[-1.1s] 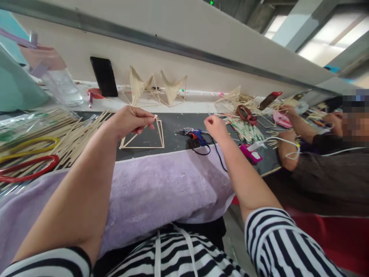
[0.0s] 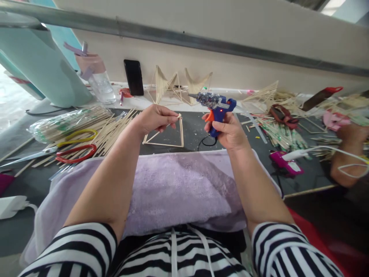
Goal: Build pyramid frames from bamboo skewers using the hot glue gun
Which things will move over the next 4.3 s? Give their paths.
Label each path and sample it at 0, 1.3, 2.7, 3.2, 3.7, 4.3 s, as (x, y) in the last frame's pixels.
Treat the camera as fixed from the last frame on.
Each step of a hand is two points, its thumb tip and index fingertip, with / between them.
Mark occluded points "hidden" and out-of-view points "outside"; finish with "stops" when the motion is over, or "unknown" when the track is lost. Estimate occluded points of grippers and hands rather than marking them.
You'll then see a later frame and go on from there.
blue hot glue gun: (218, 108) (220, 117) (226, 124) (224, 124) stops
left hand: (178, 119)/(180, 119) (177, 124)/(180, 119) (189, 127)/(188, 125) stops
right hand: (212, 122)/(210, 115) (214, 128)/(212, 126) (217, 133)/(217, 132) (215, 133)/(216, 129) (214, 134)/(215, 126) (214, 133)/(215, 124)

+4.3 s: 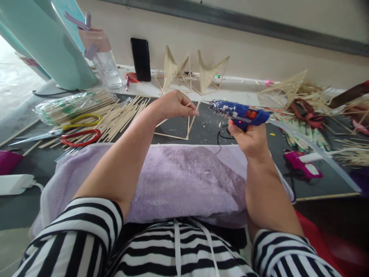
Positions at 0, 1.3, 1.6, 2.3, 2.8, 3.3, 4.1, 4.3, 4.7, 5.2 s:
blue hot glue gun: (241, 114) (223, 125) stops
left hand: (197, 115)/(195, 114) (197, 115)/(195, 115) (197, 115)/(196, 116) (178, 120)/(181, 122) (179, 117)/(176, 122) (178, 115)/(176, 119) (179, 112)/(176, 118) stops
right hand: (226, 125)/(229, 115) (232, 113)/(229, 124) (207, 114)/(203, 111) (189, 108)/(188, 110) (183, 109)/(184, 113) (183, 109)/(183, 113) (183, 108)/(184, 113) (183, 108)/(184, 112) (183, 106)/(184, 113) (182, 102)/(184, 114)

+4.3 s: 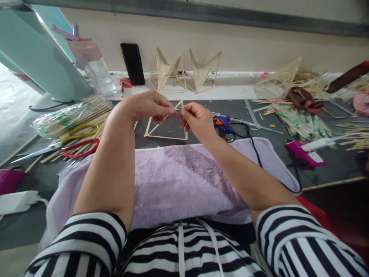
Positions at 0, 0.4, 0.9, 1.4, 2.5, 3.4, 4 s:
left hand: (176, 113)/(172, 119) (175, 113)/(172, 119) (174, 114)/(173, 119) (146, 120)/(146, 118) (146, 136)/(148, 133) stops

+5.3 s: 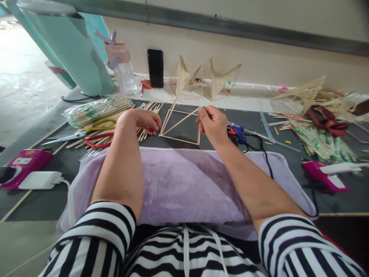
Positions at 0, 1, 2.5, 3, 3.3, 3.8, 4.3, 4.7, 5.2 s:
left hand: (157, 132)/(161, 128) (159, 110)/(163, 109) (161, 111)/(163, 111) (161, 114)/(166, 114) (161, 114)/(166, 114) (160, 112)/(165, 111) stops

